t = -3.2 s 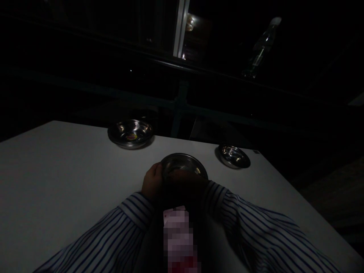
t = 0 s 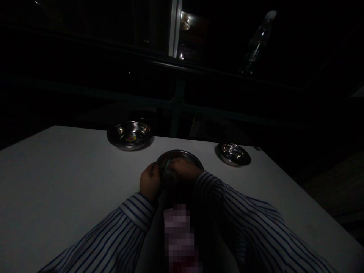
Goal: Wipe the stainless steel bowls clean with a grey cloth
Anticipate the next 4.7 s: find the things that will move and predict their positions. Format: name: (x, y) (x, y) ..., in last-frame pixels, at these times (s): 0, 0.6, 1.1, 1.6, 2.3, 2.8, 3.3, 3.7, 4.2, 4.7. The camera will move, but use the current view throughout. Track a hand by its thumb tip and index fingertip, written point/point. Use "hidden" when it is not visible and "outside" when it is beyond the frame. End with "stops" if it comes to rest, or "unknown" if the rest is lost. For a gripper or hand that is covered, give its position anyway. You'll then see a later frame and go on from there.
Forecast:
grey cloth: (168, 171) (167, 174) (172, 170) (178, 174) (176, 171) (175, 177) (172, 172) (169, 168) hidden hidden
right hand: (173, 172)/(169, 172) (171, 179)/(167, 179) (176, 169)/(172, 169) (183, 177)/(182, 177) (182, 172)/(179, 173) (183, 190)/(181, 188) (164, 185)/(164, 180) (172, 168)/(168, 167) unknown

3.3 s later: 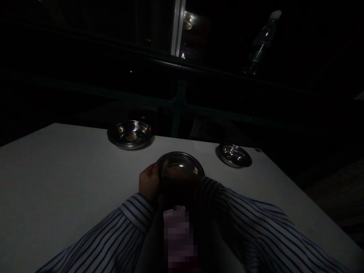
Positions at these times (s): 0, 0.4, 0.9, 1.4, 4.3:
grey cloth: (172, 172) (170, 168) hidden hidden (163, 175)
right hand: (164, 185)/(164, 180) (172, 168)/(169, 167) unknown

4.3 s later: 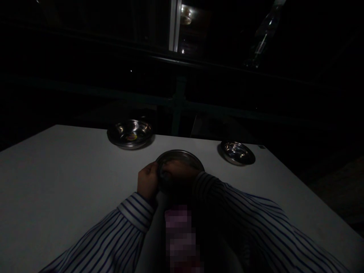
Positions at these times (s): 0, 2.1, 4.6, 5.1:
left hand: (159, 164)/(163, 163) (154, 163)/(158, 163) (153, 162)/(157, 161) (153, 162)/(157, 157)

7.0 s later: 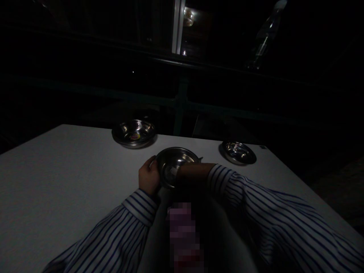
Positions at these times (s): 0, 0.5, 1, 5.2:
grey cloth: (173, 173) (162, 167) hidden (174, 172)
right hand: (182, 185)/(179, 186) (165, 170)/(163, 171) (160, 189)/(160, 186) (181, 183)/(176, 184)

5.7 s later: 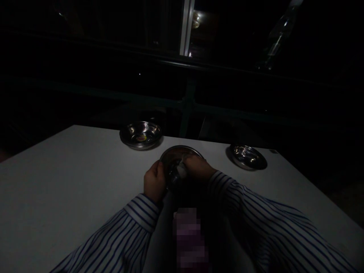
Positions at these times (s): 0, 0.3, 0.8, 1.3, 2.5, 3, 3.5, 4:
grey cloth: (181, 169) (172, 170) (180, 166) (168, 177) (179, 164) (168, 174) (180, 164) (183, 168)
left hand: (163, 163)/(168, 162) (161, 163)/(165, 162) (161, 162)/(164, 159) (159, 162)/(162, 158) (161, 161)/(163, 157) (160, 161)/(162, 157) (160, 161)/(163, 157) (163, 162)/(166, 160)
right hand: (186, 166)/(182, 166) (173, 173)/(170, 173) (183, 159)/(179, 158) (172, 184)/(169, 184) (184, 160)/(179, 160) (171, 181)/(168, 181) (184, 161)/(178, 159) (184, 163)/(179, 162)

